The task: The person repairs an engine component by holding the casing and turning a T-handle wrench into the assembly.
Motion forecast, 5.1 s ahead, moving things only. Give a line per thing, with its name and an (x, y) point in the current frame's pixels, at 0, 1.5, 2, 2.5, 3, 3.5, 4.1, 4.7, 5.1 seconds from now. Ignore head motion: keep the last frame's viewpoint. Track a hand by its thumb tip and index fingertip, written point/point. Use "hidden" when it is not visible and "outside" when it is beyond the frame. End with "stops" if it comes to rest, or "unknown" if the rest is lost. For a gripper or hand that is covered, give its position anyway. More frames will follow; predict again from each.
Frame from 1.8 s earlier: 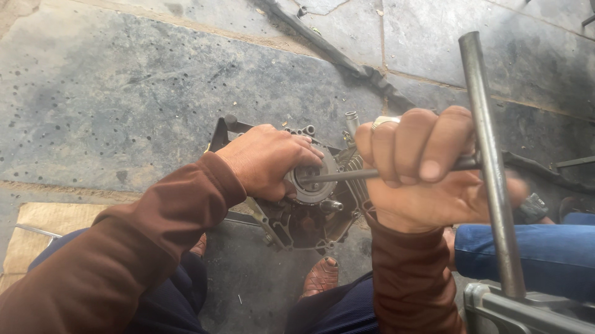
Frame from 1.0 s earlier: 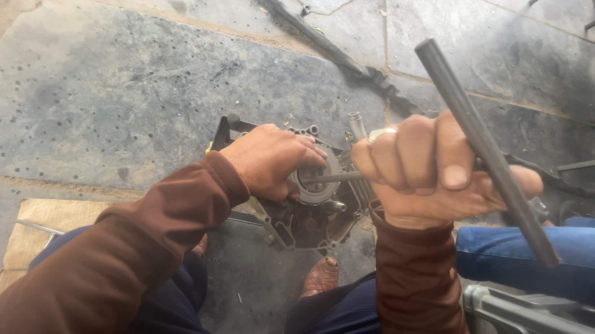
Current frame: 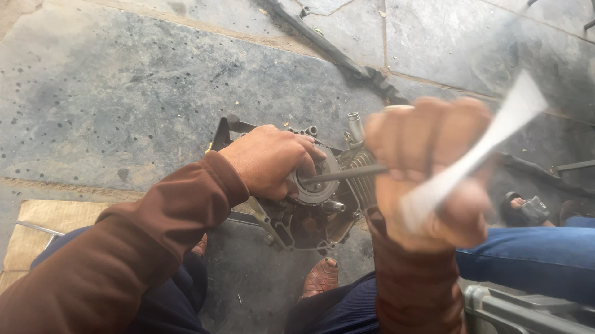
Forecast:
metal T-handle wrench: (437, 161) (427, 144) (436, 145) (431, 169) (482, 162) (450, 175) (452, 134) (438, 149) (451, 171)
left hand: (289, 190)/(305, 185) (292, 190)/(316, 179) (291, 191)/(312, 183) (290, 191)/(311, 183) (285, 190)/(328, 170) (287, 188)/(332, 161) (300, 198)/(332, 158) (294, 200)/(335, 158) (294, 201)/(337, 161)
right hand: (471, 193)/(443, 183) (470, 158)/(508, 143) (522, 136)/(460, 134) (476, 136)/(443, 157) outside/(510, 176) (503, 172)/(467, 203) (501, 127)/(444, 147) (492, 175)/(464, 140) (491, 112)/(523, 87)

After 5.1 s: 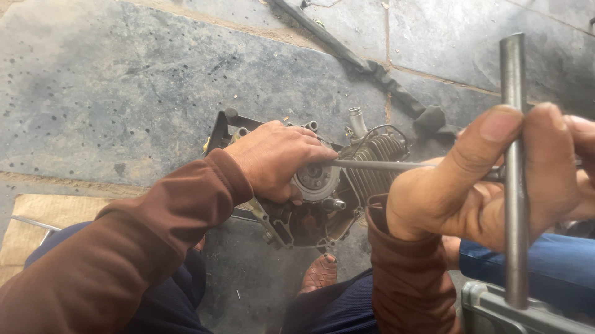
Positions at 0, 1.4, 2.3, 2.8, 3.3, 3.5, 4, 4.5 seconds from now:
metal T-handle wrench: (460, 171) (458, 145) hidden hidden hidden (488, 165) (450, 153) (436, 156)
right hand: (507, 107)/(542, 80) (539, 172)/(509, 94) unknown

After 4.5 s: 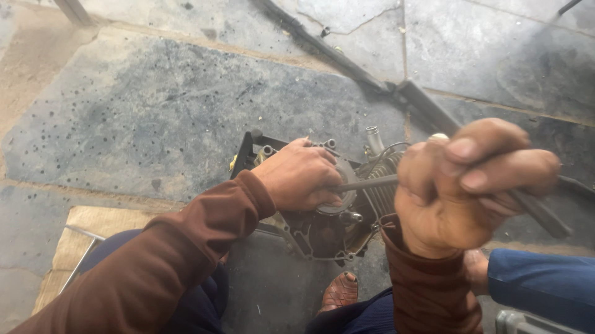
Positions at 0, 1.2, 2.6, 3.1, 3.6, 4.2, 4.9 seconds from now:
metal T-handle wrench: (442, 169) (438, 179) hidden hidden hidden (450, 171) (494, 172)
right hand: (451, 165)/(470, 179) (490, 160)/(400, 171) (339, 159)/(345, 157) (350, 162)/(357, 164) (333, 171)/(339, 153) (433, 175)/(453, 159) (521, 184)/(525, 150)

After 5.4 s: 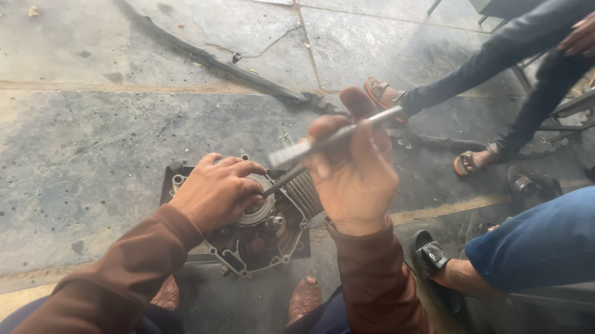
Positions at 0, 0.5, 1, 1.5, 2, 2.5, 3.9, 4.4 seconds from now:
metal T-handle wrench: (321, 153) (341, 187) (317, 153) (305, 147) (309, 143) (313, 141) (320, 156) (330, 162)
left hand: (260, 200)/(260, 195) (264, 204)/(256, 196) (263, 201)/(256, 196) (265, 201)/(264, 190) (272, 202)/(263, 192) (271, 203)/(262, 193) (263, 198)/(259, 192) (261, 209)/(258, 174)
right hand: (371, 122)/(347, 102) (374, 151)/(341, 200) (361, 127)/(318, 133) (291, 168)/(290, 156) (301, 158)/(292, 146) (300, 149)/(297, 139) (313, 148)/(302, 136) (343, 151)/(338, 175)

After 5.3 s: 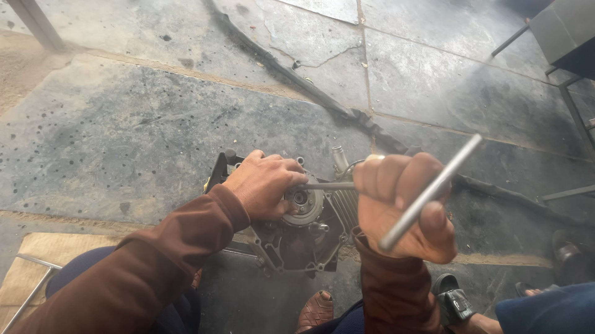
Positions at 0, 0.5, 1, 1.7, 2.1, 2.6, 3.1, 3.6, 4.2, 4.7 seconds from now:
metal T-handle wrench: (400, 188) (366, 166) (365, 151) (383, 154) (358, 149) (367, 141) (380, 154) (366, 139) (399, 168) (387, 152)
left hand: (291, 209)/(303, 183) (296, 189)/(300, 186) (300, 192)/(297, 188) (300, 200)/(295, 191) (304, 198)/(296, 191) (304, 196)/(296, 191) (304, 195)/(294, 191) (303, 207)/(297, 189) (300, 199)/(304, 189) (305, 193)/(306, 184)
right hand: (437, 201)/(416, 206) (386, 188)/(356, 178) (342, 158)/(342, 140) (349, 134)/(347, 120) (337, 157)/(335, 140) (349, 140)/(345, 140) (349, 141)/(350, 136) (349, 138)/(349, 127) (425, 128)/(435, 132) (376, 118)/(405, 116)

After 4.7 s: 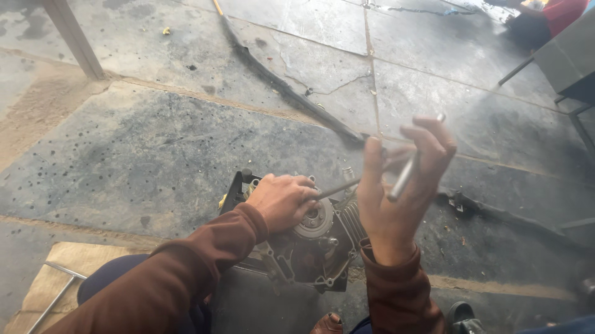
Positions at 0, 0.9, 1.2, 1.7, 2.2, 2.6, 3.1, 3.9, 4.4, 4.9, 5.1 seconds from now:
metal T-handle wrench: (390, 165) (383, 168) (387, 182) (401, 202) (389, 184) (392, 170) (384, 184) (389, 191) (377, 181) (371, 192) (371, 192)
left hand: (316, 206)/(318, 198) (314, 206)/(308, 201) (315, 211)/(303, 208) (316, 213)/(305, 207) (315, 211)/(307, 205) (313, 211)/(310, 205) (305, 209)/(308, 204) (308, 206)/(310, 206) (306, 211)/(310, 203) (303, 210)/(307, 207) (301, 212)/(304, 209)
right hand: (380, 135)/(404, 134) (418, 162)/(392, 151) (432, 171)/(398, 176) (459, 169)/(422, 202) (417, 184)/(396, 169) (421, 155)/(382, 162) (362, 159)/(373, 192) (424, 190)/(383, 198) (361, 148)/(367, 182) (376, 196)/(366, 198) (386, 193)/(392, 164)

